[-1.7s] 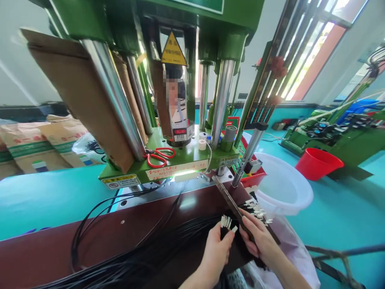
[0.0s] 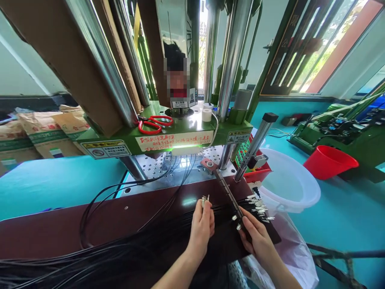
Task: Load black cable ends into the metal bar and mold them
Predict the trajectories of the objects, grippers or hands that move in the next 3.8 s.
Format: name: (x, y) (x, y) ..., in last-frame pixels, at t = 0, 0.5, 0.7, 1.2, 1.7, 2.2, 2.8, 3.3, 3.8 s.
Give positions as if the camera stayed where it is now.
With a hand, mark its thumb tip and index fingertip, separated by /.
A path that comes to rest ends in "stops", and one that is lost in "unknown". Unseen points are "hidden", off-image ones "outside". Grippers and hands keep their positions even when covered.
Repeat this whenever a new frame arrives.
slotted metal bar: (232, 201) (228, 203) (228, 202) (228, 202) (223, 209) (226, 206) (217, 213) (222, 211) (217, 217)
bunch of black cables: (205, 210) (215, 217) (215, 217) (210, 212) (209, 219) (201, 216) (203, 221) (204, 222) (206, 233)
left hand: (211, 201)/(212, 210) (230, 213)/(224, 220) (229, 214)/(223, 220) (216, 203)/(215, 212) (220, 211)/(217, 222) (199, 204)/(204, 212) (212, 213)/(205, 223) (200, 211)/(200, 226) (207, 214)/(204, 234)
right hand: (242, 215)/(236, 206) (240, 217)/(232, 209) (239, 219)/(233, 209) (241, 218)/(234, 209) (238, 223)/(228, 213) (239, 223)/(231, 212) (235, 229)/(225, 217) (238, 227)/(229, 216) (238, 228)/(228, 221)

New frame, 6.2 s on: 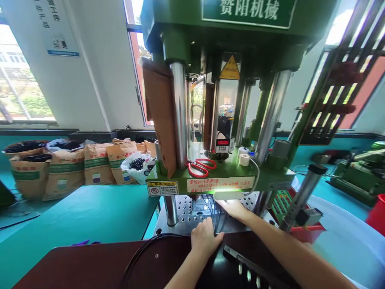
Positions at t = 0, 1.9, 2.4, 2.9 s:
slotted metal bar: hidden hidden (211, 203) (220, 211)
bunch of black cables: (150, 242) (139, 253) (222, 251) (239, 269)
left hand: (220, 231)/(212, 226) (228, 247)/(226, 230) (237, 236)/(244, 237) (252, 266)/(258, 284)

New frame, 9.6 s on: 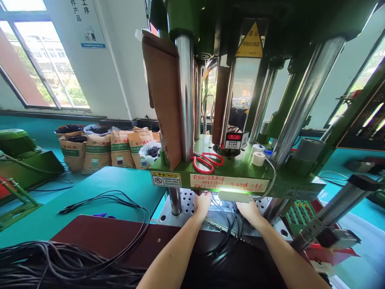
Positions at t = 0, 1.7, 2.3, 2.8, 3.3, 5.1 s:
right hand: (236, 196)/(230, 190) (220, 194)/(219, 192) (229, 193)/(227, 189) unknown

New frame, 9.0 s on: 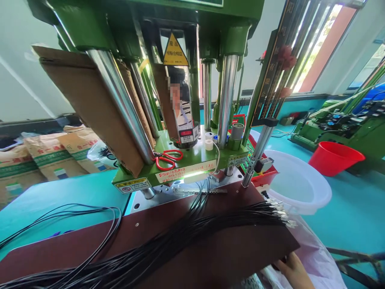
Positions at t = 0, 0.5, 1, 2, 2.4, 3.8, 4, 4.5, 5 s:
slotted metal bar: (210, 191) (210, 191) (210, 191) (210, 191) (210, 191) (231, 207) (243, 209) stops
bunch of black cables: hidden hidden hidden (285, 226) (259, 233) (219, 230) (234, 232) (240, 235) (237, 231)

